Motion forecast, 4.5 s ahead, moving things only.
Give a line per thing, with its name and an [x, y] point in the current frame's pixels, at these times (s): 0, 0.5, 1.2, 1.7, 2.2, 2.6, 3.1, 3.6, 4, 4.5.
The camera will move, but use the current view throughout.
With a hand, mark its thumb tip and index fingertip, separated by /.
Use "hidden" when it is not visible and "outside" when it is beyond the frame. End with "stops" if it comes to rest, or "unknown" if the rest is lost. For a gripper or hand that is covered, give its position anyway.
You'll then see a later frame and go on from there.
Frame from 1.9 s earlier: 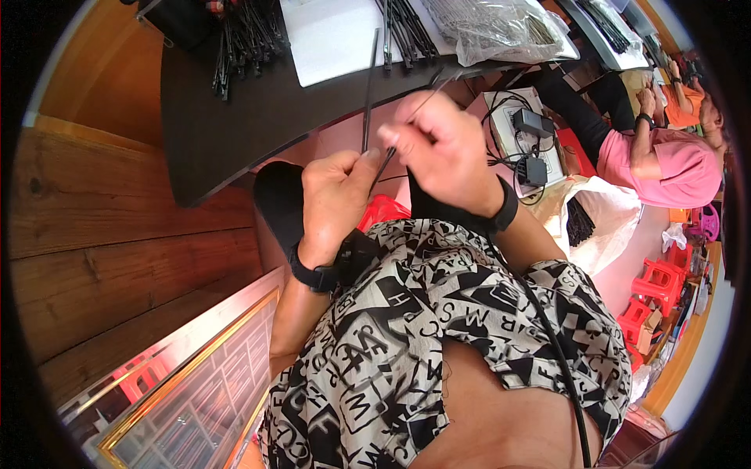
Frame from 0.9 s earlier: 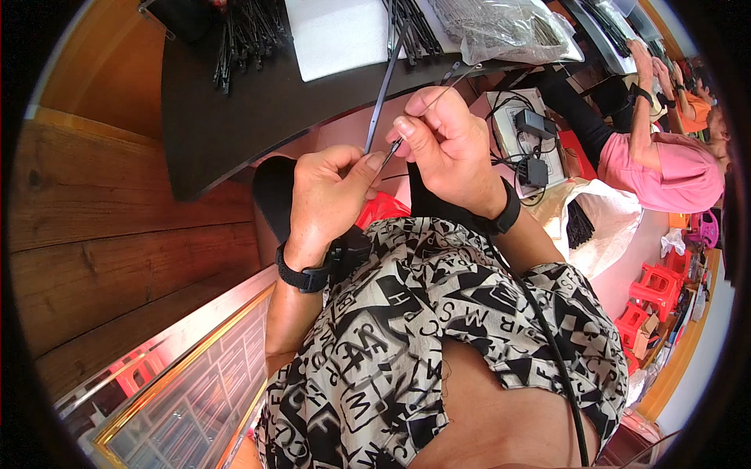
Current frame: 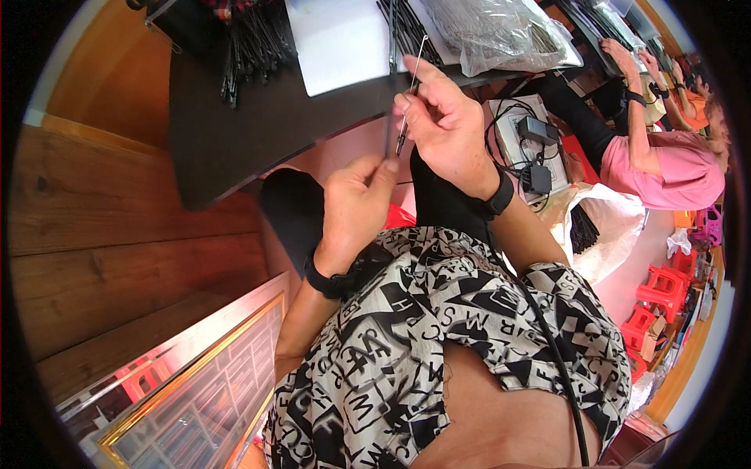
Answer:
black hinged umbrella rib: [391, 117] [270, 59] hidden hidden hidden hidden hidden hidden hidden hidden
black hinged umbrella rib: hidden hidden hidden [361, 53] [331, 114] [321, 134] [332, 144] [336, 145] [336, 150] [327, 148]
thin metal wire: hidden hidden hidden hidden hidden [337, 115] [418, 97] [408, 125] [407, 126] [415, 119]
left hand: [393, 166]/[390, 173] [284, 67]/[283, 77] [380, 61]/[361, 56] [354, 75]/[350, 65] [345, 129]/[352, 124] [358, 156]/[360, 148] [348, 156]/[346, 150] [351, 156]/[357, 150] [357, 165]/[352, 158] [387, 155]/[384, 149]
right hand: [402, 103]/[405, 59] [423, 111]/[426, 85] [564, 76]/[562, 72] [568, 89]/[566, 86] [490, 132]/[485, 127] [394, 167]/[388, 157] [412, 138]/[406, 140] [397, 155]/[397, 159] [395, 158]/[400, 163] [391, 153]/[396, 159]

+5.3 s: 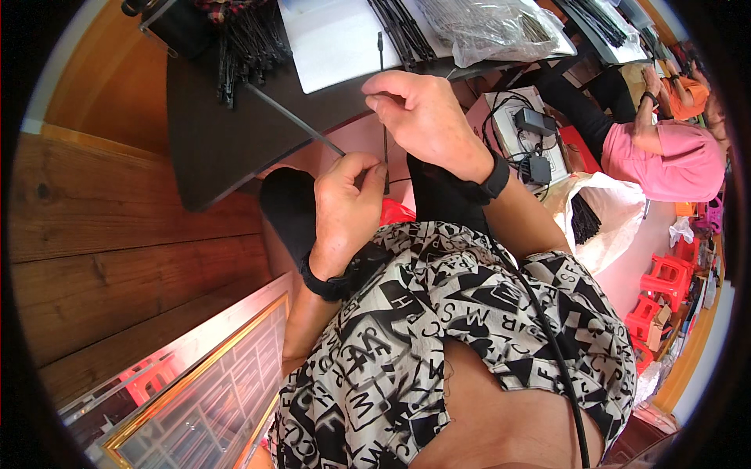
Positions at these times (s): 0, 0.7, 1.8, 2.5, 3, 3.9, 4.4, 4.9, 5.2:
black hinged umbrella rib: [326, 142] [341, 118] [399, 109] [405, 109] [392, 104] [391, 103] [238, 46] hidden hidden
thin metal wire: [406, 99] [409, 89] [439, 91] [446, 85] [440, 91] [412, 74] hidden hidden hidden
left hand: [380, 170]/[379, 167] [361, 155]/[337, 130] [404, 154]/[402, 158] [405, 154]/[404, 158] [390, 149]/[385, 150] [392, 147]/[390, 148] [247, 51]/[244, 55] [387, 57]/[370, 56] [379, 60]/[364, 52]
right hand: [378, 100]/[373, 93] [404, 88]/[397, 91] [423, 102]/[423, 97] [426, 103]/[425, 100] [421, 105]/[419, 100] [401, 100]/[421, 50] [419, 106]/[419, 86] [535, 43]/[530, 43] [519, 35]/[517, 34]

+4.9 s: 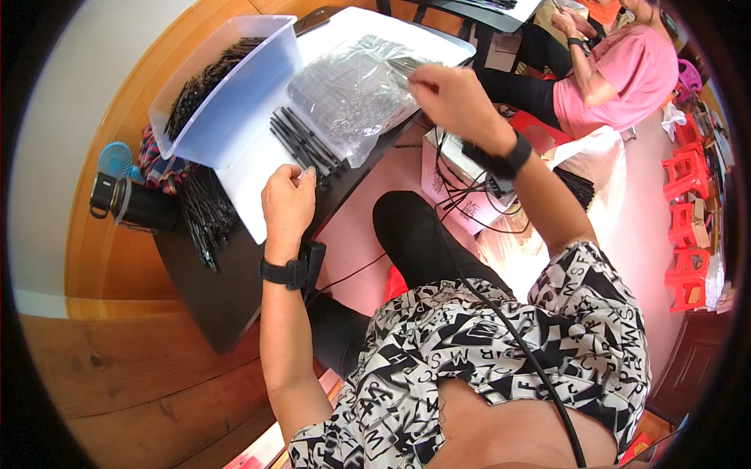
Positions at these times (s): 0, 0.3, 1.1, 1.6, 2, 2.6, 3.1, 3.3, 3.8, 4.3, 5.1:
black hinged umbrella rib: hidden [289, 149] [291, 154] [286, 210] [274, 236] [269, 269] [266, 277] [265, 278] [269, 276] [269, 276] [274, 268]
thin metal wire: hidden hidden hidden hidden [446, 91] [293, 229] [319, 226] [315, 226] [321, 231] [322, 235] [327, 221]
left hand: [311, 171]/[299, 174] [306, 177]/[293, 173] [299, 183]/[287, 175] [259, 228]/[261, 232] [282, 264]/[290, 256] [287, 271]/[284, 266] [291, 280]/[288, 276] [293, 282]/[292, 278] [292, 280]/[296, 275] [295, 281]/[296, 277] [303, 273]/[302, 269]
right hand: [418, 85]/[416, 85] [411, 75]/[410, 74] [425, 67]/[426, 64] [447, 56]/[450, 58] [474, 146]/[477, 147] [331, 283]/[334, 283] [321, 245]/[321, 249] [321, 253]/[322, 259] [327, 257]/[327, 264] [328, 260]/[330, 266] [327, 254]/[329, 258]

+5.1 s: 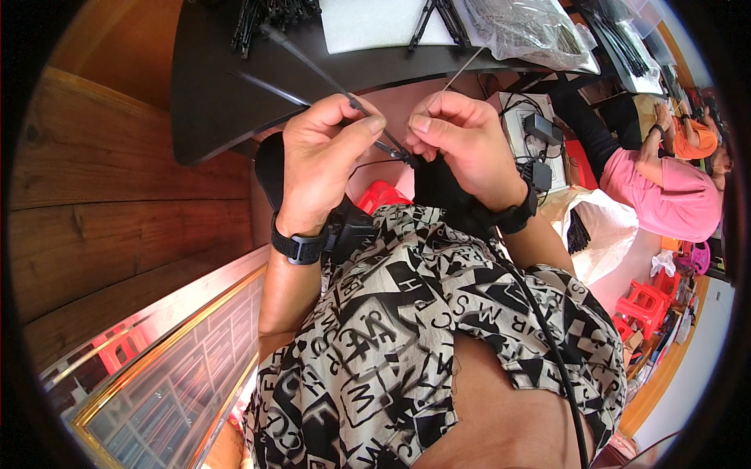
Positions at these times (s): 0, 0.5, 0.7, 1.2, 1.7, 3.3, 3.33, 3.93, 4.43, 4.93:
black hinged umbrella rib: [346, 98] [338, 102] [349, 101] [324, 110] [350, 93] [387, 94] [385, 94] [402, 99] [242, 8] hidden
thin metal wire: [442, 91] [410, 71] [405, 73] [407, 62] [440, 62] [431, 72] [430, 71] [416, 73] hidden hidden
left hand: [378, 124]/[379, 119] [394, 143]/[389, 135] [398, 150]/[393, 140] [382, 133]/[380, 127] [391, 139]/[381, 116] [402, 135]/[401, 132] [402, 135]/[401, 131] [418, 157]/[415, 156] outside/[245, 4] [369, 44]/[354, 38]
right hand: [416, 122]/[412, 127] [409, 103]/[402, 108] [412, 77]/[412, 74] [425, 66]/[422, 61] [426, 77]/[424, 76] [421, 96]/[421, 81] [421, 96]/[421, 78] [411, 81]/[405, 77] [464, 109]/[452, 108] [561, 40]/[559, 39]

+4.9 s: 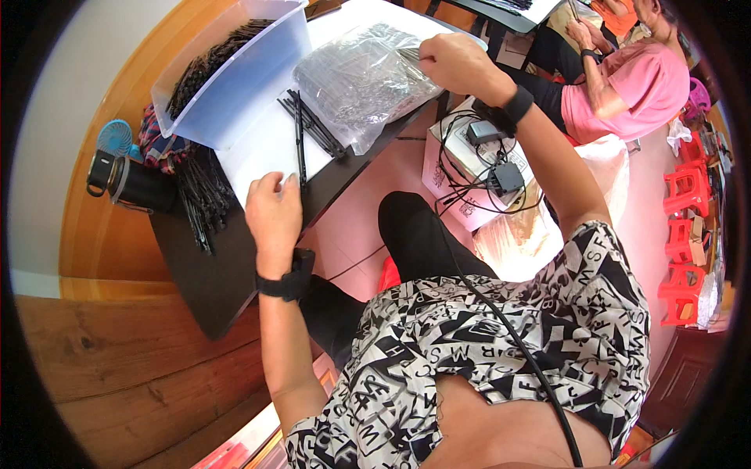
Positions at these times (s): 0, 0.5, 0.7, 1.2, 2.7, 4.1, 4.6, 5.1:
black hinged umbrella rib: [299, 138] [297, 141] [287, 166] [254, 218] [267, 277] [288, 246] [287, 244] [294, 236]
thin metal wire: hidden hidden hidden [433, 135] [352, 185] [330, 179] [312, 183] [333, 183]
left hand: [292, 178]/[281, 177] [293, 178]/[285, 182] [290, 196]/[277, 198] [293, 221]/[292, 218] [302, 242]/[300, 234] [348, 240]/[347, 232] [344, 241]/[344, 238] [340, 242]/[342, 242]
right hand: [428, 59]/[428, 58] [418, 54]/[417, 47] [445, 62]/[449, 58] [458, 174]/[462, 170] [349, 197]/[347, 203] [337, 211]/[341, 217] [332, 193]/[337, 189] [327, 200]/[330, 197]

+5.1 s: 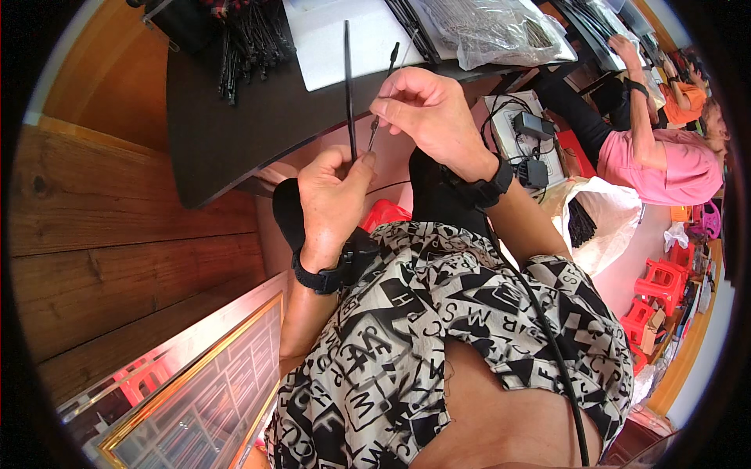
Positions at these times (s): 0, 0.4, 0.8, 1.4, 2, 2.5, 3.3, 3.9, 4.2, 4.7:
black hinged umbrella rib: [350, 114] [342, 109] [350, 111] [375, 91] [216, 52] hidden hidden hidden hidden hidden
thin metal wire: [391, 91] [396, 83] [398, 81] [401, 63] hidden hidden hidden hidden hidden hidden
black hinged umbrella rib: hidden hidden hidden hidden hidden [370, 25] [325, 38] [315, 129] [317, 135] [313, 130]
thin metal wire: hidden hidden hidden hidden hidden hidden [536, 59] [449, 98] [403, 106] [432, 98]
left hand: [367, 157]/[367, 159] [362, 145]/[366, 150] [366, 147]/[370, 152] [379, 146]/[381, 146] [218, 44]/[211, 47] [389, 41]/[365, 45] [335, 48]/[335, 45] [324, 148]/[334, 141] [332, 158]/[337, 140] [315, 136]/[325, 124]
right hand: [377, 105]/[381, 104] [378, 104]/[384, 104] [382, 107]/[386, 102] [387, 91]/[392, 53] [463, 78]/[467, 50] [519, 35]/[519, 33] [552, 78]/[554, 80] [447, 166]/[452, 167] [402, 150]/[410, 160] [416, 114]/[412, 124]

